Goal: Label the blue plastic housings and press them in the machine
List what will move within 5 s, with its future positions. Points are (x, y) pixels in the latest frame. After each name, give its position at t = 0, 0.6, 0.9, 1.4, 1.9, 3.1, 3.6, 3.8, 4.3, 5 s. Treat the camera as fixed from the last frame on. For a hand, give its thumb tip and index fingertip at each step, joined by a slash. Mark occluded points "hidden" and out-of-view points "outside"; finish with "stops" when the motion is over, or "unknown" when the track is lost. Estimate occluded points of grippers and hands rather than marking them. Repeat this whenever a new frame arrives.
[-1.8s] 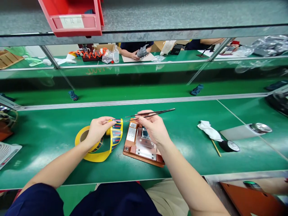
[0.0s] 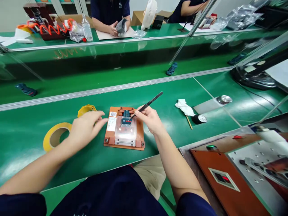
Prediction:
black tweezers: (146, 106) (146, 107) (146, 107) (147, 105) (160, 112) (163, 123) stops
clear hinged jig lid: (126, 131) (126, 131) (126, 131) (126, 131) (128, 130) (126, 161) (124, 162) stops
blue plastic housing: (126, 118) (126, 118) (126, 118) (126, 118) (126, 118) (126, 118) (126, 117) (126, 117) (138, 122) (130, 126)
small dark label with red lettering: (127, 121) (127, 121) (127, 121) (127, 121) hidden (127, 122) (125, 120) (127, 123) (143, 131) hidden
left hand: (108, 121)/(104, 115) (125, 148)/(128, 135) (126, 148)/(127, 133) (128, 147)/(130, 126) (129, 139)/(126, 122) (120, 174)/(124, 169) (120, 152)/(124, 144) (124, 112)/(124, 104) (142, 117)/(141, 108) (137, 114)/(132, 120)
right hand: (135, 112)/(137, 112) (135, 113)/(137, 112) (135, 113)/(136, 112) (133, 113)/(135, 112) (157, 119)/(157, 115) (131, 127)/(124, 124) (122, 127)/(130, 120) (125, 129)/(129, 115) (145, 126)/(145, 127) (137, 129)/(130, 134)

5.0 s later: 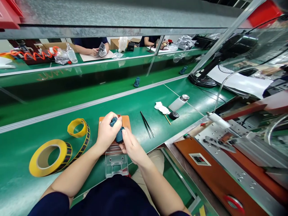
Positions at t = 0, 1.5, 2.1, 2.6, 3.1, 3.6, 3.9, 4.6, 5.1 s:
blue plastic housing: (117, 130) (136, 127) (194, 147) (231, 179) outside outside outside outside outside
left hand: (120, 117)/(118, 123) (130, 123)/(129, 115) (202, 161)/(182, 135) (237, 181)/(221, 168) outside/(279, 190) outside/(284, 193) outside outside/(281, 193) outside/(286, 196)
right hand: (122, 130)/(118, 136) (129, 137)/(137, 123) (178, 154)/(193, 143) outside outside outside outside outside outside

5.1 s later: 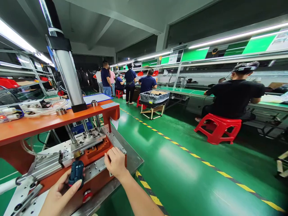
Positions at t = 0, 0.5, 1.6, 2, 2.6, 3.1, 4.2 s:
blue plastic housing: (76, 174) (76, 173) (77, 173) (76, 173) (77, 172) (76, 173) (96, 141)
blue plastic housing: hidden hidden hidden hidden hidden (94, 143) (131, 141)
left hand: (80, 180)/(79, 168) (80, 179)/(79, 168) (80, 180)/(80, 169) (80, 179)/(80, 169) (80, 179)/(80, 169) (81, 179)/(80, 169) (94, 145)/(95, 137)
right hand: (107, 153)/(108, 158) (107, 153)/(108, 159) (107, 154)/(108, 159) (108, 153)/(108, 159) (107, 153)/(108, 159) (107, 154)/(107, 159) (131, 147)/(134, 140)

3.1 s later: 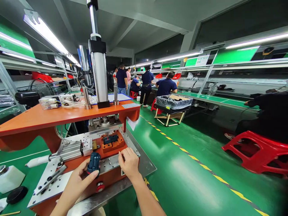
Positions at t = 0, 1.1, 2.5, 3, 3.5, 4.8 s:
blue plastic housing: (94, 163) (112, 137) hidden hidden hidden hidden
blue plastic housing: (110, 139) (146, 144) hidden hidden hidden hidden
left hand: (97, 169)/(96, 160) (110, 141)/(112, 134) outside unknown
right hand: (121, 152)/(121, 157) (147, 150)/(149, 144) unknown

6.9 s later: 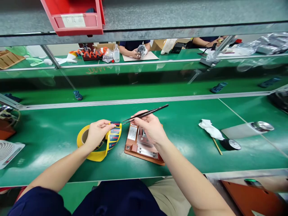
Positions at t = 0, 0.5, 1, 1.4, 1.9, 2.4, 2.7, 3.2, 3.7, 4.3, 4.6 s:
black tweezers: (146, 113) (140, 112) (172, 120) (173, 122) (172, 122) (173, 121) (172, 121) (191, 128) (186, 145) stops
clear hinged jig lid: (147, 144) (147, 144) (147, 144) (147, 144) (147, 144) (147, 144) (147, 144) (149, 137) (144, 171) (144, 168) (145, 168)
small dark label with red lettering: (116, 125) (118, 125) (148, 132) stops
left hand: (116, 125)/(111, 125) (117, 121)/(115, 124) (123, 118)/(116, 112) (148, 160)/(152, 147) (147, 159)/(153, 146) (149, 160)/(151, 142) (148, 158)/(151, 138) (150, 146)/(150, 125) (137, 180)/(145, 182) (134, 177)/(144, 178) (136, 177)/(144, 178)
right hand: (135, 119)/(136, 116) (128, 118)/(131, 116) (161, 123)/(161, 123) (161, 126)/(162, 125) (160, 126)/(161, 126) (160, 125)/(161, 126) (159, 126)/(160, 126) (182, 133)/(181, 130) (164, 141)/(158, 134) (154, 136)/(147, 130) (154, 131)/(148, 127)

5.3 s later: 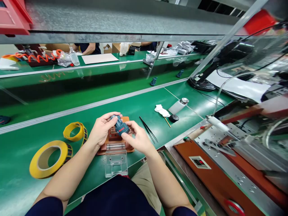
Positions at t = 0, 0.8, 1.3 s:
small dark label with red lettering: (122, 129) (121, 135) hidden
left hand: (119, 116)/(120, 114) (122, 117)/(119, 123) (122, 117)/(120, 122)
right hand: (120, 134)/(123, 127) (126, 127)/(119, 134) (118, 134)/(118, 128)

